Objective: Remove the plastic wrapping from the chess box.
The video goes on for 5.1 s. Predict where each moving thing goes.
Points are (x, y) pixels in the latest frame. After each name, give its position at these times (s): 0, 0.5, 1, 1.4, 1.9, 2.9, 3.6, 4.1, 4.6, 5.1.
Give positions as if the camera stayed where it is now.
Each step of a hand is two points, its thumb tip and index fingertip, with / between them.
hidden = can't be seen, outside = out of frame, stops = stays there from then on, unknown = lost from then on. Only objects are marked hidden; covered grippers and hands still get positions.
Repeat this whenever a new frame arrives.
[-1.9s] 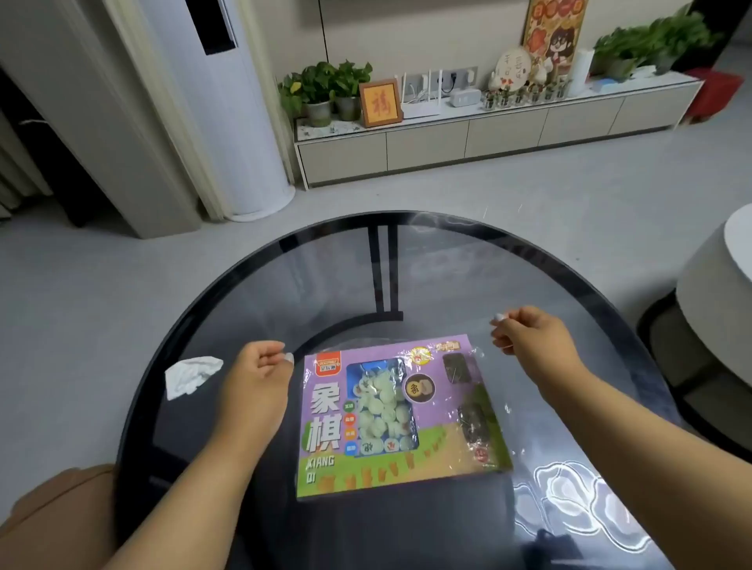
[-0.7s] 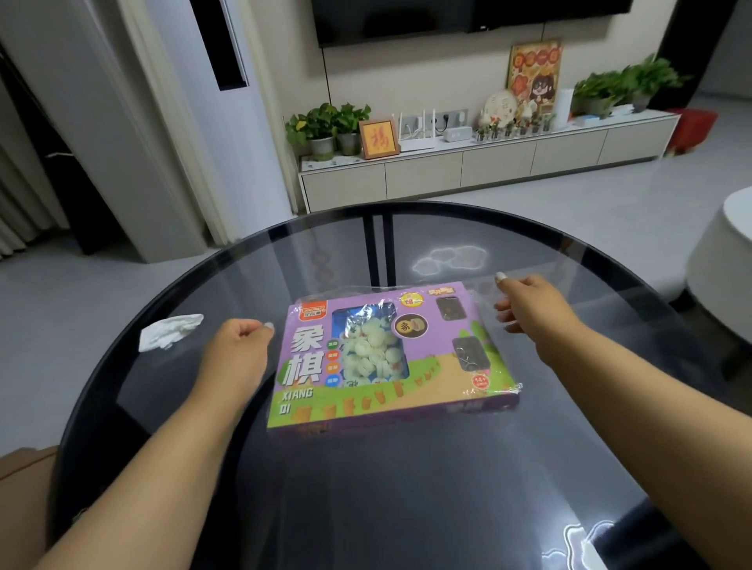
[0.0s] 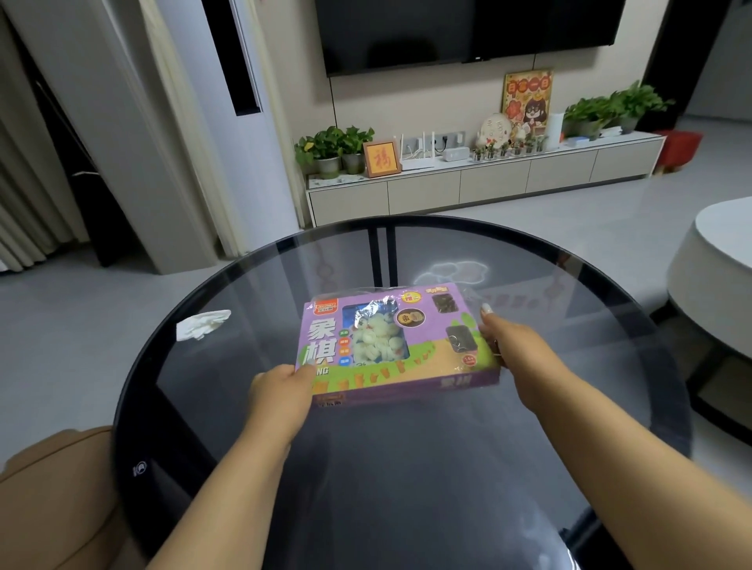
purple xiangqi cardboard box: (394, 342) (387, 352) (383, 355) (384, 353) (384, 354) (398, 329) (397, 336) (389, 337) stops
clear plastic wrapping: (394, 340) (387, 349) (383, 352) (384, 351) (377, 352) (314, 353) (192, 278) (187, 270) (222, 270) (214, 307)
blue case of chess pieces with clear lid: (375, 333) (367, 340) (364, 343) (365, 342) (366, 342) (384, 316) (379, 329) stops
metal wire puzzle: (445, 303) (439, 306) (438, 309) (436, 309) (448, 312) (467, 297) (452, 301) stops
left hand: (306, 363)/(320, 382) (296, 379)/(300, 378) (285, 383)/(294, 380) (286, 382)/(295, 378) (277, 382)/(289, 374) (277, 361)/(281, 353) (138, 254)/(155, 240) (120, 224)/(127, 211) (158, 276)/(117, 268) (159, 330)/(166, 314)
right hand: (482, 308)/(465, 335) (499, 329)/(466, 332) (480, 318)/(466, 317) (506, 333)/(482, 324) (465, 327)/(457, 343) (475, 318)/(469, 326) (462, 316)/(468, 332) (306, 269)/(333, 268) (262, 281)/(287, 248) (257, 325)/(258, 320)

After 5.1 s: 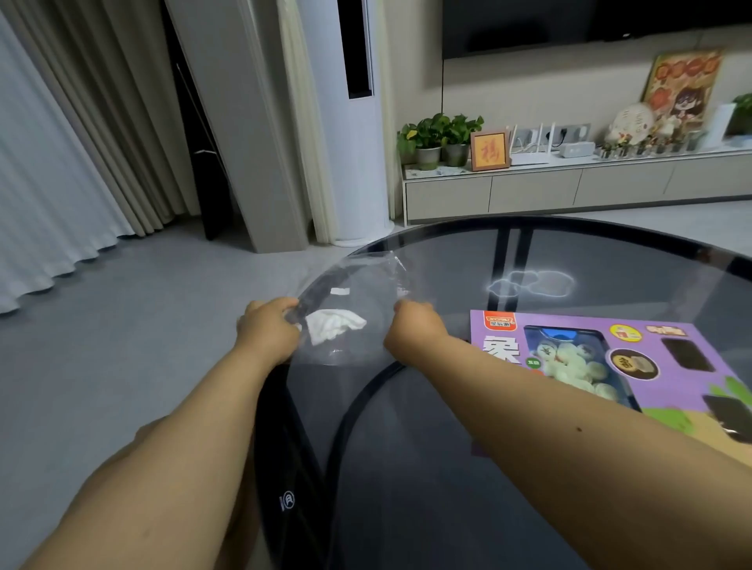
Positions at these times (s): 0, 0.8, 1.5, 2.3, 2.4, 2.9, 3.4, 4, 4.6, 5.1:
purple xiangqi cardboard box: (605, 382) (605, 382) (605, 382) (621, 390) (611, 389) (595, 383) (610, 410) (608, 406) (606, 392) (572, 386)
clear plastic wrapping: (353, 306) (368, 292) (371, 299) stops
blue case of chess pieces with clear lid: (573, 368) (573, 368) (573, 368) (587, 369) (578, 365) (564, 361) (574, 372) (574, 365) (566, 352) (539, 356)
metal wire puzzle: (687, 355) (687, 355) (691, 354) (696, 353) (692, 354) (682, 346) (707, 393) (679, 398) (670, 379) (660, 360)
metal wire puzzle: (731, 418) (731, 418) (735, 412) (739, 405) (727, 404) (704, 408) (684, 457) (624, 444) (615, 418) (659, 426)
left hand: (292, 323)/(297, 305) (347, 313)/(339, 288) (471, 367)/(431, 347) (498, 403)/(492, 409) (507, 400)/(491, 391) (554, 419)/(535, 402) (517, 406)/(523, 400) (564, 411)/(567, 408) (586, 420)/(587, 413) (657, 456)/(610, 429)
right hand: (401, 335)/(398, 328) (395, 331)/(396, 325) (603, 338)/(609, 313) (723, 395)/(727, 425) (722, 408)/(714, 411) (731, 428)/outside outside outside outside/(746, 407) (715, 409)/(679, 403)

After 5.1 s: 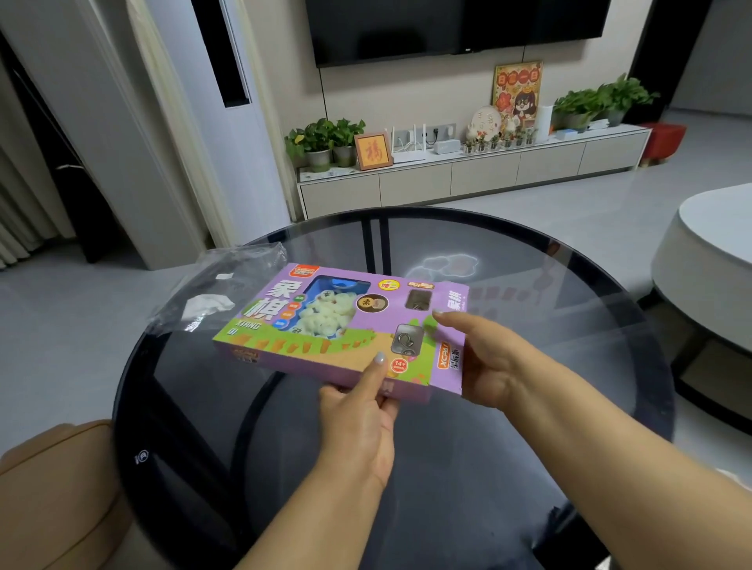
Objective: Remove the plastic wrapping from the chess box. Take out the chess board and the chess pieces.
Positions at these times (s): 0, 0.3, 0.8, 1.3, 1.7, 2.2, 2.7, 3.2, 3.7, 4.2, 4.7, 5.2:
purple xiangqi cardboard box: (343, 323) (344, 316) (347, 312) (369, 285) (391, 290) (377, 306) (377, 305) (375, 294) (388, 255) (421, 242) (440, 237) (463, 227)
clear plastic insert tray: hidden hidden (428, 351) (416, 349) (410, 362) (398, 368) (398, 371) (400, 365) (407, 360) (396, 341) (381, 339) (375, 334)
blue case of chess pieces with clear lid: (327, 308) (325, 302) (325, 299) (378, 284) (395, 301) (385, 325) (388, 331) (390, 339) (399, 332) (387, 324) (373, 317) (368, 312)
metal wire puzzle: (418, 300) (416, 286) (443, 307) (472, 329) (459, 361) (425, 379) (432, 384) (437, 388) (437, 395) (425, 378) (408, 377) (405, 370)
metal wire puzzle: (407, 341) (405, 335) (413, 345) (422, 355) (382, 380) (359, 386) (365, 385) (365, 389) (366, 390) (358, 378) (346, 377) (345, 374)
left hand: (385, 355)/(369, 347) (382, 352)/(363, 346) (360, 335)/(351, 330) (338, 302)/(341, 304) (330, 298)/(357, 303) (350, 385)/(352, 345) (357, 384)/(367, 352) (358, 385)/(372, 356) (359, 385)/(376, 356) (348, 364)/(365, 348) (324, 352)/(299, 324) (318, 350)/(304, 322)
right hand: (426, 321)/(417, 323) (432, 317)/(428, 326) (456, 287)/(445, 307) (500, 275)/(495, 306) (450, 312)/(442, 322) (431, 310)/(461, 301) (400, 350)/(407, 325) (396, 315)/(400, 317) (410, 271)/(412, 275) (454, 266)/(445, 263) (456, 269)/(450, 261) (471, 266)/(476, 256)

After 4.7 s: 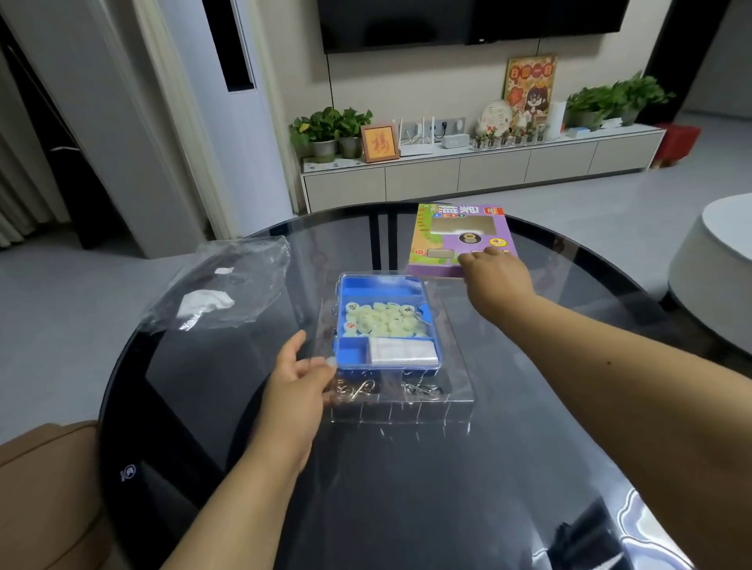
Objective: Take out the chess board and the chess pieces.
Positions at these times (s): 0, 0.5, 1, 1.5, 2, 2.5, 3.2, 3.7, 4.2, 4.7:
purple xiangqi cardboard box: (462, 237) (485, 227) stops
metal wire puzzle: (422, 389) (419, 381) (427, 378) (427, 378) (422, 376) (511, 300) (546, 271) stops
metal wire puzzle: (355, 388) (354, 384) (362, 387) (362, 387) (362, 387) (362, 387) (362, 387) (362, 387) (373, 395) (376, 393)
left hand: (331, 360)/(304, 328) (325, 357)/(310, 325) (328, 360)/(306, 335) (331, 361)/(334, 338) (331, 362)/(332, 338) (328, 361)/(330, 336) (329, 360)/(330, 336) (324, 354)/(336, 336) stops
right hand: (474, 272)/(467, 263) (488, 268)/(493, 258) (485, 270)/(488, 240) (403, 321)/(421, 328) (413, 384)/(409, 377) (532, 309)/(510, 294) (542, 287)/(549, 288) (368, 370)/(375, 372) (377, 399)/(368, 392) (365, 401)/(364, 381)

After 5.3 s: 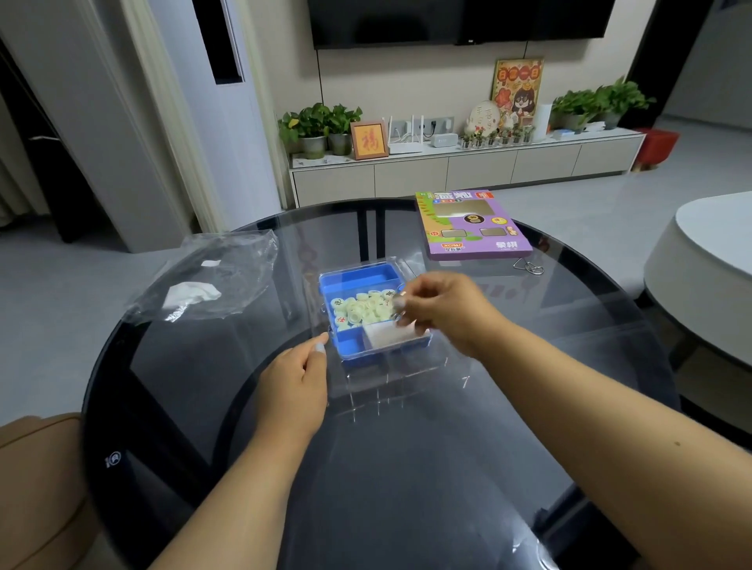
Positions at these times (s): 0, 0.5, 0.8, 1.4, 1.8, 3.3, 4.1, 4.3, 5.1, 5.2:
blue case of chess pieces with clear lid: (372, 310) (372, 310) (372, 310) (372, 310) (375, 308) (295, 312) (300, 313) stops
metal wire puzzle: (402, 310) (482, 291) (494, 277) (508, 270) stops
small white printed paper slip: hidden hidden hidden hidden hidden (383, 297) (365, 300) (365, 299) (467, 282) (465, 285)
left hand: (312, 342)/(325, 328) (313, 342)/(327, 328) (314, 343)/(330, 329) (315, 344)/(332, 329) (325, 351)/(332, 329) (266, 333)/(270, 314) stops
right hand: (394, 303)/(401, 307) (491, 295)/(492, 299) (491, 286)/(490, 276) (429, 287)/(435, 293) (381, 289)/(415, 293) (382, 242)/(391, 267) (370, 312)/(388, 304) (368, 314)/(387, 302) (481, 270)/(481, 279) (475, 282)/(481, 289)

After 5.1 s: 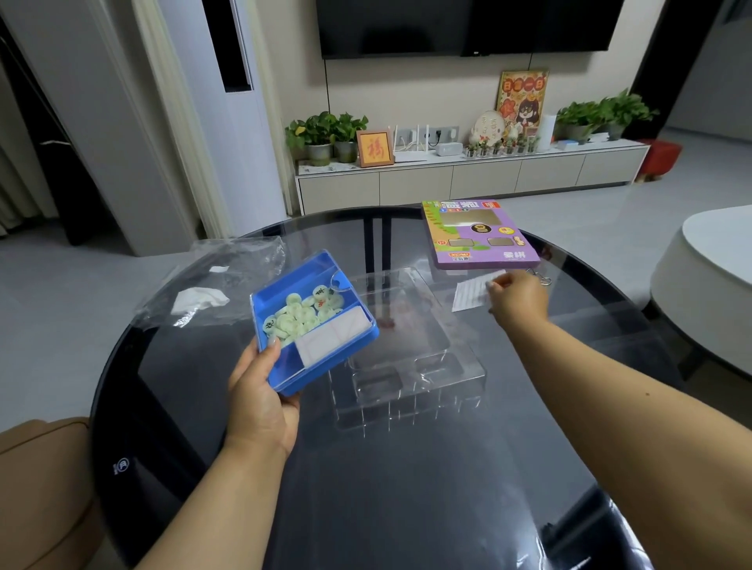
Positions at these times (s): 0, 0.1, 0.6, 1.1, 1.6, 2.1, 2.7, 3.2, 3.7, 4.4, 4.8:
clear plastic insert tray: (399, 346) (399, 346) (399, 346) (399, 346) (385, 319) (377, 270) (380, 236) stops
blue case of chess pieces with clear lid: (313, 321) (312, 321) (313, 322) (315, 321) (305, 321) (308, 319) (322, 319) (331, 322) (339, 326) (386, 341) (394, 338)
left hand: (279, 339)/(282, 319) (279, 338)/(281, 318) (279, 339)/(283, 318) (280, 338)/(284, 318) (272, 340)/(277, 322) (274, 340)/(279, 320) (288, 339)/(290, 314) (302, 335)/(306, 310) (311, 338)/(312, 312) (401, 409)/(358, 318) (379, 363)/(350, 313)
right hand: (488, 280)/(489, 289) (483, 292)/(488, 298) (459, 291)/(475, 316) (458, 283)/(471, 287) (395, 363)/(385, 314) (378, 310)/(375, 275) (383, 271)/(383, 244) (359, 299)/(365, 302) (381, 297)/(400, 309) (449, 324)/(444, 331) (454, 314)/(445, 322)

